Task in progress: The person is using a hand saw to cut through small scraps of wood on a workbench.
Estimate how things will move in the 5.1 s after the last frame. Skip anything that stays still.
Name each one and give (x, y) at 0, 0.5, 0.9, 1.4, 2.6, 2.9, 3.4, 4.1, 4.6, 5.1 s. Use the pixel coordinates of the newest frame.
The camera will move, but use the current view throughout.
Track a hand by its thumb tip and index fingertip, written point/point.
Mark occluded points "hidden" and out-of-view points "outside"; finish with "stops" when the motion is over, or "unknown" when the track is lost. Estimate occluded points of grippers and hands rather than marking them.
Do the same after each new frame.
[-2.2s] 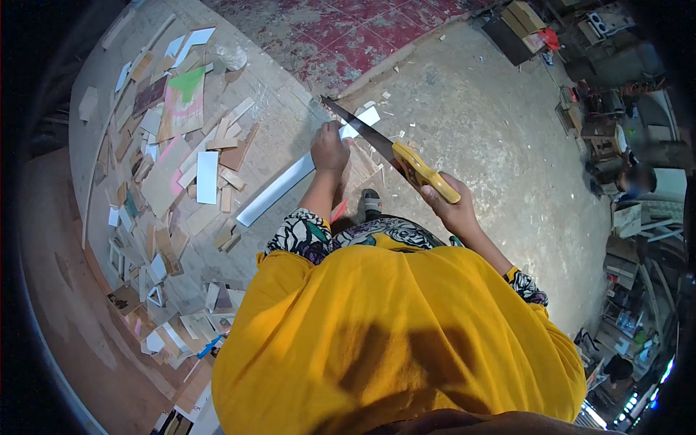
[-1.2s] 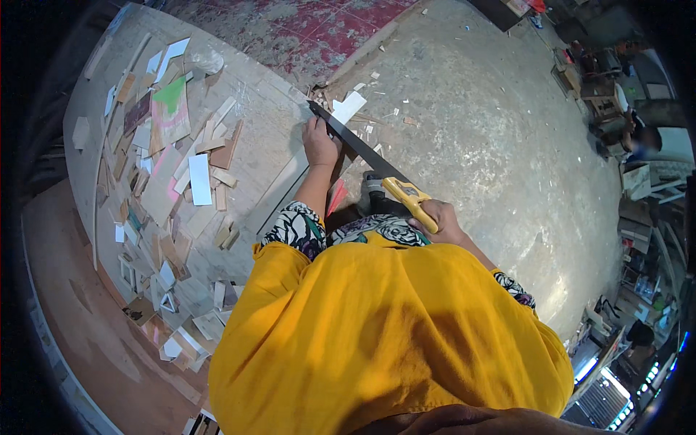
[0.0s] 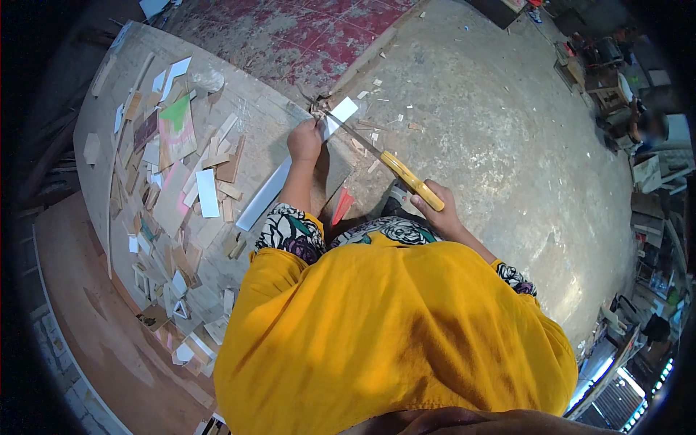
hand saw with yellow handle: (383, 157) (374, 162) (376, 157) (370, 143) (362, 138) (378, 161) (376, 143) (365, 116) (360, 125) (354, 119)
long white wood strip: (294, 163) (295, 162) (298, 160) (301, 161) (303, 163) (302, 160) (304, 159) (305, 159) stops
left hand: (318, 125)/(316, 124) (328, 137)/(317, 126) (329, 135)/(319, 123) (333, 133)/(323, 123) (339, 131)/(326, 122) (334, 131)/(324, 122) (341, 130)/(329, 119) stops
right hand: (411, 199)/(419, 199) (404, 205)/(411, 201) (403, 200)/(414, 199) (401, 184)/(413, 183) (395, 175)/(410, 177) (410, 201)/(423, 202) (409, 177)/(415, 178) (393, 146)/(402, 146) (388, 156)/(400, 156) (379, 143)/(388, 146)

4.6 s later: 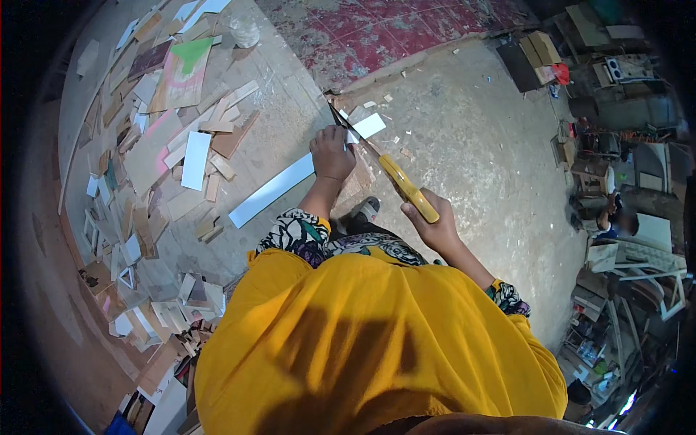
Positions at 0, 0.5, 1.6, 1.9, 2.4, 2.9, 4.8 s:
hand saw with yellow handle: (385, 162) (383, 154) (386, 149) (377, 138) (377, 141) (373, 143) (354, 151)
right hand: (402, 206)/(411, 207) (400, 190)/(404, 194) (403, 189)/(404, 187) (390, 170)/(394, 172) (388, 173)/(391, 175) (383, 175)/(388, 178) (358, 192)/(371, 193)

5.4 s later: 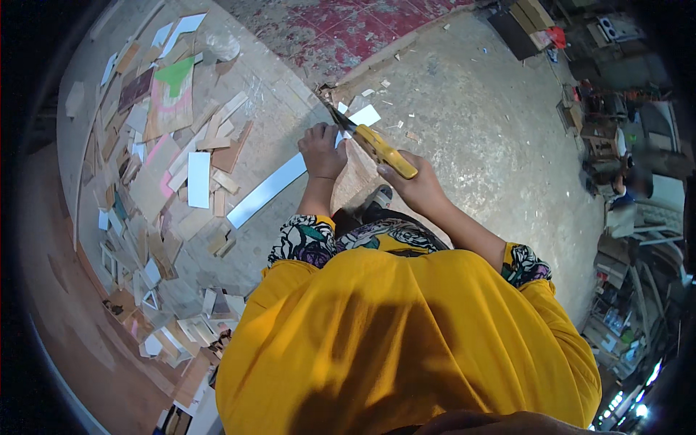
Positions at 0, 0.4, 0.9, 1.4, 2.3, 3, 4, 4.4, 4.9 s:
hand saw with yellow handle: (369, 139) (367, 134) (380, 155) (357, 125) (353, 126) (363, 133) (369, 145) (366, 144) (386, 155)
small white wood offcut: hidden hidden hidden hidden hidden hidden (364, 119) (370, 126) (371, 101)
left hand: (343, 142)/(337, 130) (345, 146)/(339, 133) (343, 138)/(336, 126) (345, 138)/(338, 126) (339, 141)/(332, 128) (341, 140)/(332, 128) (348, 94)/(341, 83) (371, 130)/(369, 122) (372, 104)/(375, 99)
right hand: (378, 170)/(386, 169) (380, 158)/(387, 159) (399, 189)/(403, 188) (364, 148)/(370, 144) (357, 146)/(360, 140) (373, 162)/(376, 159) (378, 178)/(388, 177) (378, 183)/(389, 186) (404, 185)/(414, 187)

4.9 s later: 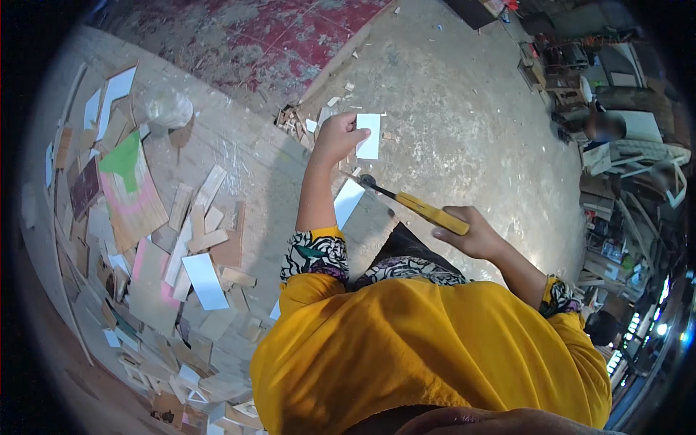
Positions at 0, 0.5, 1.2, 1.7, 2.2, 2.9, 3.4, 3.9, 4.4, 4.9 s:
hand saw with yellow handle: (407, 201) (430, 182) (246, 195) (259, 196) stops
long white wood strip: (321, 239) (321, 239) (321, 239) (321, 239) (297, 252) stops
small white wood offcut: (368, 136) (327, 122) (263, 313) (326, 251) (322, 198) (329, 209) (333, 203) stops
left hand: (366, 136)/(366, 127) (308, 113)/(316, 106) (206, 325)/(253, 261) (274, 230)/(316, 214) (312, 244)/(293, 228) (313, 246)/(296, 225) (308, 242)/(297, 223) (311, 244)/(298, 223) (322, 241)/(312, 223) (328, 240)/(321, 218)
right hand: (434, 232)/(441, 228) (457, 242)/(470, 235) (329, 199)/(321, 192) (338, 239)/(317, 232) (326, 193)/(325, 177) (349, 198)/(334, 182) (351, 192)/(337, 182) (348, 189)/(341, 182) (351, 190)/(344, 183) (355, 191)/(354, 185)

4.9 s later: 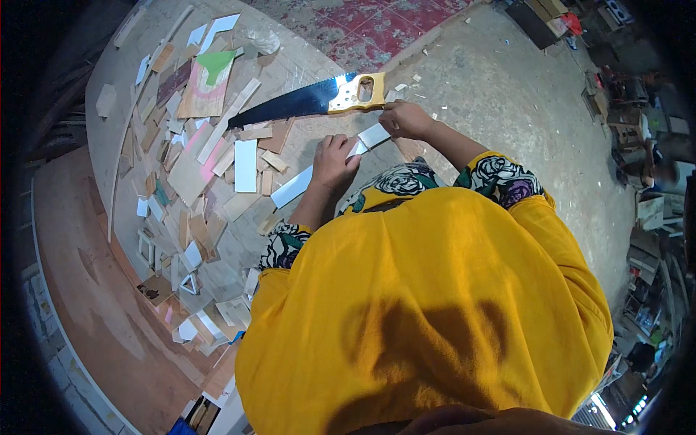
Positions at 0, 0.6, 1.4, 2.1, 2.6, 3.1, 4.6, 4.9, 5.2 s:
hand saw with yellow handle: (312, 100) (312, 100) (356, 89) (434, 142) (431, 139) (433, 139) (427, 161) (421, 153) (417, 150)
long white wood strip: (328, 163) (330, 161) (331, 161) (368, 136) stops
small white wood offcut: (374, 136) (277, 104) (222, 130) stops
left hand: (358, 158)/(356, 139) (358, 159)/(357, 141) (362, 153)/(360, 137) (393, 132)/(391, 117) (392, 132)/(391, 115) (390, 133)/(389, 116) stops
right hand: (393, 132)/(392, 125) (340, 110)/(336, 92) (412, 121)/(404, 107) (455, 186)/(461, 188) (449, 182)/(456, 185) (451, 177)/(458, 179) (442, 203)/(449, 205) (435, 190)/(444, 193) (431, 188)/(439, 192)

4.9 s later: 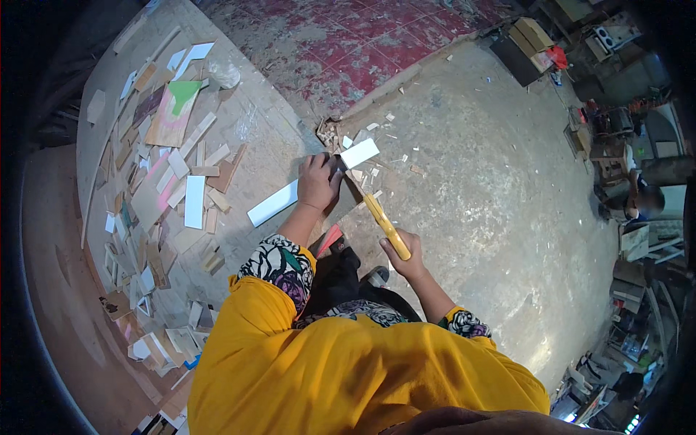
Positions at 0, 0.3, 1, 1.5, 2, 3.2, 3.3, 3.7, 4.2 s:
hand saw with yellow handle: (368, 201) (364, 198) (366, 204) (371, 205) (373, 195) (400, 215) (405, 215) (403, 215) (399, 218)
left hand: (339, 174)/(333, 160) (339, 174)/(334, 160) (335, 170)/(330, 156) (330, 163)/(326, 151) (331, 162)/(327, 153) (339, 168)/(329, 155) stops
right hand: (380, 241)/(390, 245) (376, 240)/(385, 244) (384, 247)/(394, 250) (392, 250)/(402, 253) (391, 238)/(399, 240) (425, 264)/(431, 269) stops

